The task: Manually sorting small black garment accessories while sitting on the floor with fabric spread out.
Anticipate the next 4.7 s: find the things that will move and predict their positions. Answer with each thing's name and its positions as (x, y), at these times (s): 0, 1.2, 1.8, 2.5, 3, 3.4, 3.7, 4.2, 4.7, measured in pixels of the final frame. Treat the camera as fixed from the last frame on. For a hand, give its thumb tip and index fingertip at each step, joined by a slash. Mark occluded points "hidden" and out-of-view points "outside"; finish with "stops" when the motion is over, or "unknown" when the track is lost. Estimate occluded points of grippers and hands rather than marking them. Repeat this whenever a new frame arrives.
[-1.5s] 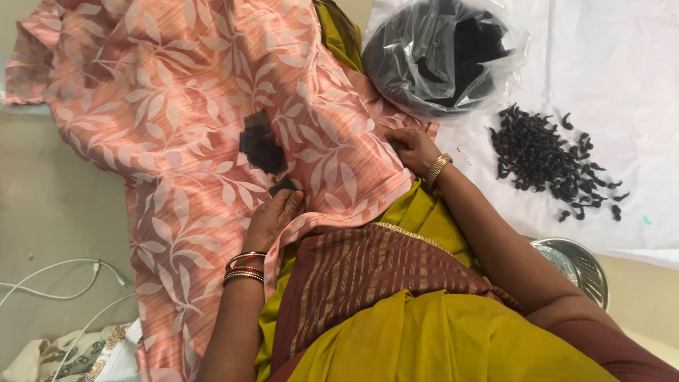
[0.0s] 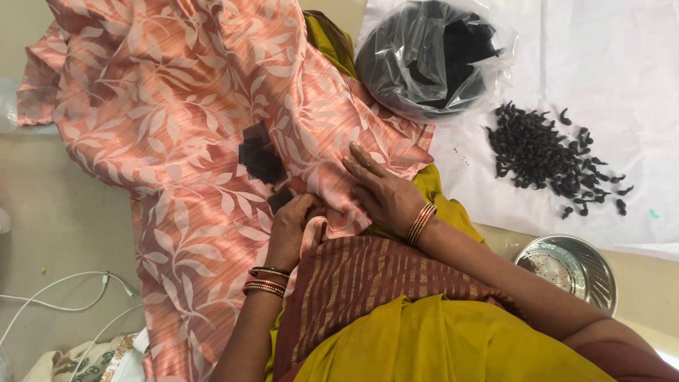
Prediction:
pink leaf-print garment: (221, 138) (221, 135) (220, 140) (227, 127) (234, 123) (234, 124) (234, 123) (231, 124) (222, 133)
left hand: (328, 212)/(316, 205) (327, 192)/(313, 206) (324, 193)/(315, 206) (323, 192)/(313, 209) (321, 190)/(312, 207) (323, 188)/(316, 210) (321, 189)/(315, 210) (323, 191)/(315, 210) (322, 196)/(315, 214)
right hand: (356, 196)/(345, 158) (378, 134)/(368, 130) (425, 139)/(429, 129) (403, 147)/(386, 132) (400, 159)/(381, 142) (425, 154)/(426, 133) (415, 157)/(417, 133) (419, 162)/(425, 131) (431, 150)/(423, 142)

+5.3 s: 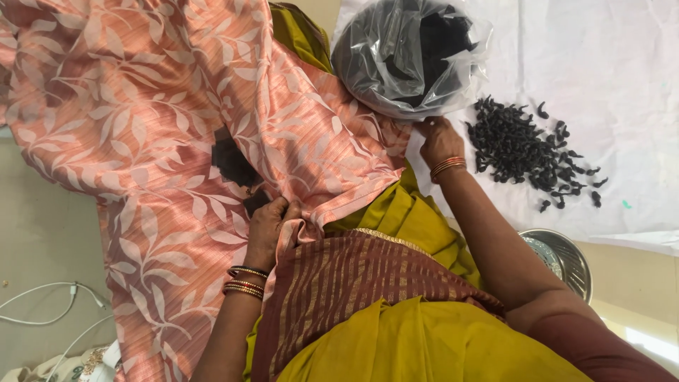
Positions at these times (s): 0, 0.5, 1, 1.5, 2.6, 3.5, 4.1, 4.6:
right hand: (436, 140)/(413, 127) (448, 169)/(455, 148) (415, 170)/(430, 138) (408, 184)/(411, 150) (428, 161)/(446, 131) (449, 157)/(439, 144) (443, 156)/(425, 146) (453, 149)/(444, 142)

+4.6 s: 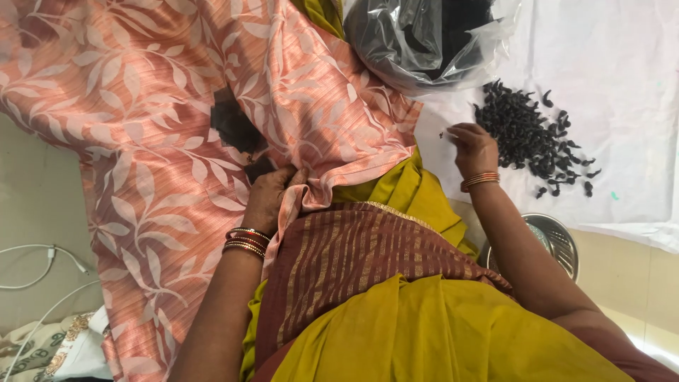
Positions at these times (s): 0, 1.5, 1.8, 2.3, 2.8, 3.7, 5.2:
pink leaf-print garment: (197, 104) (193, 103) (202, 101) (200, 93) (204, 90) (201, 98) (189, 102)
left hand: (307, 171)/(301, 186) (315, 180)/(307, 184) (315, 184)/(320, 175) (309, 188)/(306, 187) (314, 182)/(306, 187) (309, 184)/(306, 188) (286, 178)/(293, 174)
right hand: (459, 137)/(451, 129) (308, 124)/(312, 117) (278, 133)/(269, 131) (438, 96)/(436, 97) (444, 142)/(445, 140) (444, 133)/(446, 135) (252, 150)/(249, 129)

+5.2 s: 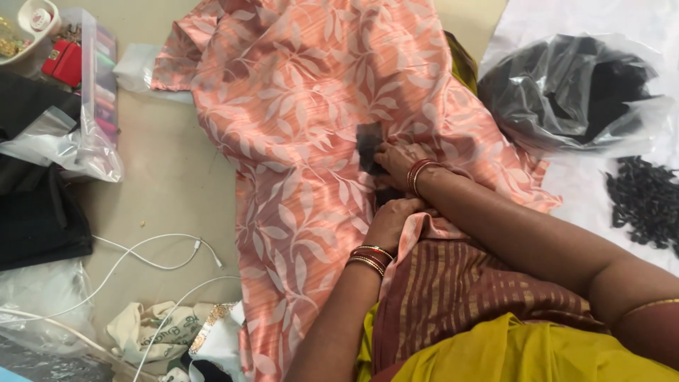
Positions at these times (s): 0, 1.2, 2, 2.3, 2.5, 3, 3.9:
pink leaf-print garment: (334, 133) (344, 118) stops
steel bowl with beads: outside outside outside outside outside (673, 258) (578, 194)
small black fabric square: (387, 196) hidden (354, 174) (360, 171) (354, 169) (359, 172) (366, 175)
left hand: (419, 211)/(423, 208) (381, 168)/(401, 185) (374, 168)/(384, 167) (380, 168)/(381, 163) (375, 163)/(379, 162) (380, 168)/(385, 164) (386, 175)/(390, 166)
right hand: (380, 180)/(379, 161) (411, 126)/(415, 141) (587, 208)/(580, 198) outside outside (656, 285)/(645, 287) (541, 214)/(547, 187)

